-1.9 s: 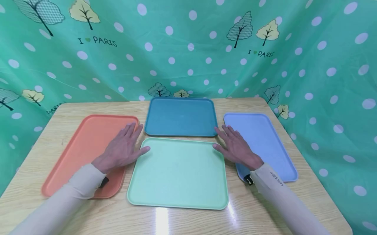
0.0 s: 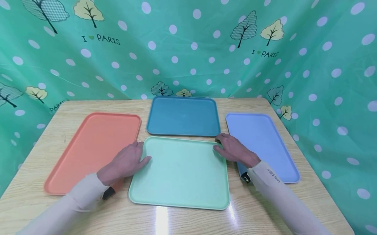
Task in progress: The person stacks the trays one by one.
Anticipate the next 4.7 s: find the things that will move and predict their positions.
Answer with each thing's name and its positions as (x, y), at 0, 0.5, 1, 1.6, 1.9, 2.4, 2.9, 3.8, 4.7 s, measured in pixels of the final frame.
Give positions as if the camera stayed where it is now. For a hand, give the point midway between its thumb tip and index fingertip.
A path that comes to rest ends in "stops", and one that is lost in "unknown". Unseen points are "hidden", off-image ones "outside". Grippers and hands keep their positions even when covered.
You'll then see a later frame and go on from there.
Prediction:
mint green tray: (181, 170) (181, 170) (181, 170) (181, 170) (181, 170) (181, 172) (181, 173) (181, 177) (182, 179)
left hand: (142, 153) (140, 157) (137, 164) (132, 174) (130, 175) (131, 175) (129, 171) (130, 164) (137, 159)
right hand: (213, 143) (212, 144) (212, 144) (212, 143) (213, 144) (213, 144) (214, 146) (213, 156) (208, 158)

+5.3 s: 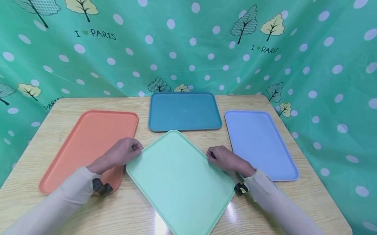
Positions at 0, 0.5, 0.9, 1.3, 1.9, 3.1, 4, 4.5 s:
mint green tray: (181, 179) (181, 179) (182, 179) (182, 179) (180, 179) (177, 178) (175, 178) (173, 178)
left hand: (138, 152) (139, 149) (143, 147) (146, 143) (150, 139) (155, 134) stops
right hand: (206, 159) (208, 162) (209, 164) (209, 164) (209, 167) (208, 170) stops

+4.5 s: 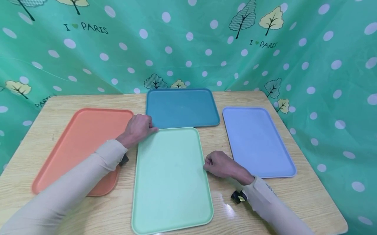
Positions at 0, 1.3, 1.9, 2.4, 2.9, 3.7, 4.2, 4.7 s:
mint green tray: (171, 177) (170, 169) stops
left hand: (149, 131) (142, 113) (141, 109) (141, 105) (142, 103) (142, 101) stops
right hand: (206, 170) (207, 140) (212, 130) (212, 127) stops

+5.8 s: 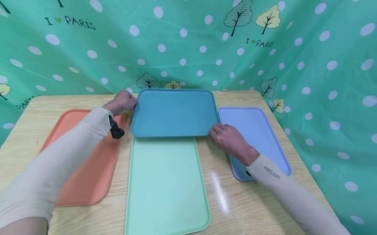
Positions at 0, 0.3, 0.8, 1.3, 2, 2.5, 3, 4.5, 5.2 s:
dark teal tray: (176, 113) (174, 116) (173, 122) (173, 129) (170, 139) (169, 145) (168, 150) (165, 159) (164, 161)
left hand: (129, 103) (127, 106) (125, 111) (125, 117) (127, 122) (128, 123) (126, 128) (127, 130) (126, 132)
right hand: (212, 135) (211, 140) (211, 148) (212, 158) (208, 172) (201, 183) (198, 192) (192, 212) (189, 214)

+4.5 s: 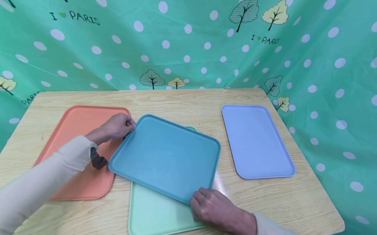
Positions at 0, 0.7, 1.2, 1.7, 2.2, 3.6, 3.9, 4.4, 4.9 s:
left hand: (130, 127) (130, 129) (129, 129) (125, 135) (121, 142) (111, 157) (111, 157) (112, 155) (112, 150)
right hand: (195, 209) (193, 211) (191, 214) (188, 205) (202, 162) (207, 139) stops

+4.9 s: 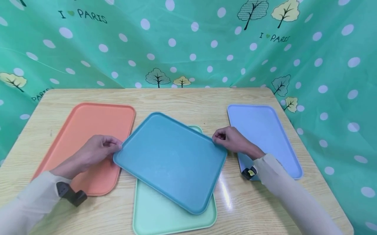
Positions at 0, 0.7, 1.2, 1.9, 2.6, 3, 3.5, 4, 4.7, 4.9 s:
dark teal tray: (172, 160) (175, 166) (174, 171) (172, 175) stops
left hand: (118, 148) (127, 135) (135, 129) (144, 126) (150, 127) (151, 127) (152, 126) (152, 126) (158, 124) (166, 120)
right hand: (212, 141) (221, 161) (221, 177) (214, 199) (214, 206) (214, 206) (214, 205) (214, 204) (234, 188) (248, 173)

